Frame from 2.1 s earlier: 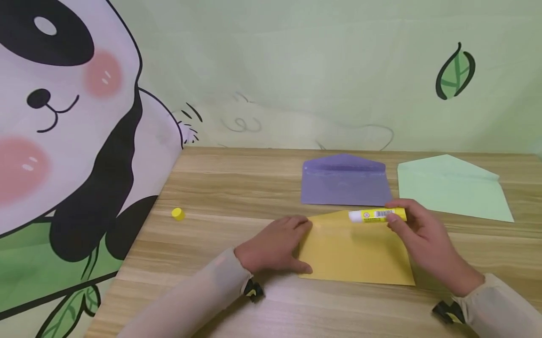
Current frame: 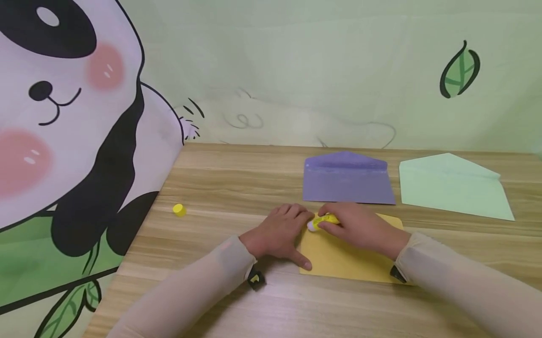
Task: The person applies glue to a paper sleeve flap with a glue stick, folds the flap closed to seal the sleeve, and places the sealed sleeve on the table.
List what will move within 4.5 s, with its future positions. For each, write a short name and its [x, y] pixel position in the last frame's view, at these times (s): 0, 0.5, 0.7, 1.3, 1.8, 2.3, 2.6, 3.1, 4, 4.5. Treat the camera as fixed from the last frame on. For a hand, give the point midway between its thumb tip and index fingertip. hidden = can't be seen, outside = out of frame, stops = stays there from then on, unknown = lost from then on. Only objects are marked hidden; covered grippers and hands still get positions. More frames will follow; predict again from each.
yellow glue stick: [326, 222] [324, 221] [323, 221] [327, 220] [334, 220] [342, 220] [346, 220] [356, 221] [380, 223] [397, 224]
right hand: [312, 217] [312, 219] [311, 221] [313, 220] [320, 220] [327, 220] [331, 220] [340, 221] [362, 222] [378, 223]

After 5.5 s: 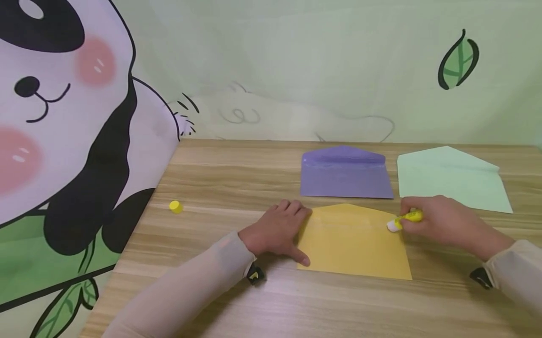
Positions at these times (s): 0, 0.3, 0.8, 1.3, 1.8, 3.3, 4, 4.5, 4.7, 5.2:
yellow glue stick: [410, 218] [402, 222] [384, 218] [360, 218] [340, 216] [334, 217] [363, 218] [380, 220] [387, 220] [401, 221]
right hand: [389, 220] [379, 221] [363, 218] [342, 217] [326, 215] [322, 216] [349, 218] [364, 219] [370, 220] [384, 221]

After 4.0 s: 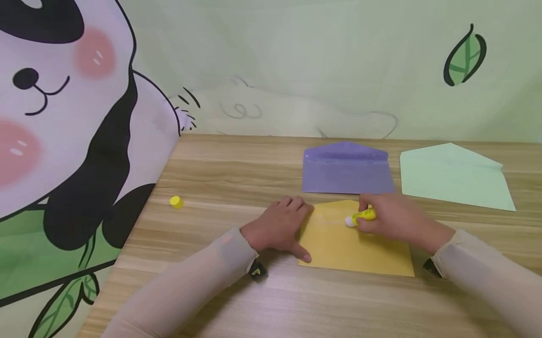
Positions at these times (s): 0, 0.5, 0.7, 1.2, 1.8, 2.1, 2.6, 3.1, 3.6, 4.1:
yellow glue stick: [365, 216] [383, 217] [389, 218] [404, 219] [414, 219] [415, 220] [418, 221] [420, 220] [423, 218] [425, 217]
right hand: [351, 215] [366, 216] [372, 217] [386, 218] [397, 219] [397, 219] [400, 218] [401, 216] [402, 213] [405, 212]

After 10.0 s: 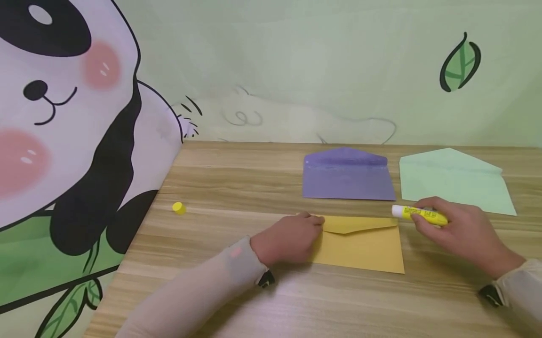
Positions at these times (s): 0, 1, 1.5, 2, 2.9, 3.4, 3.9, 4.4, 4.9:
left hand: [308, 228] [315, 229] [320, 228] [324, 228] [331, 238] [337, 238] [334, 234] [345, 235] [352, 241]

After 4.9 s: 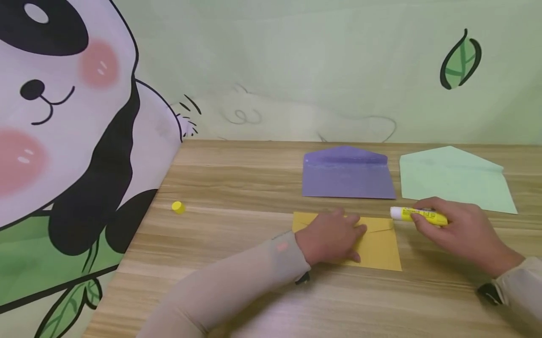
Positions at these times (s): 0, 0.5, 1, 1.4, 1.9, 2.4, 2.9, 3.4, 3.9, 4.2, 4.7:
yellow paper envelope: [346, 240] [346, 240] [345, 240] [346, 240] [350, 241] [347, 239] [346, 238] [346, 240] [325, 235] [321, 235] [313, 234]
left hand: [352, 240] [354, 240] [358, 238] [364, 233] [360, 234] [353, 234] [346, 240] [347, 239] [329, 232] [318, 236] [307, 238]

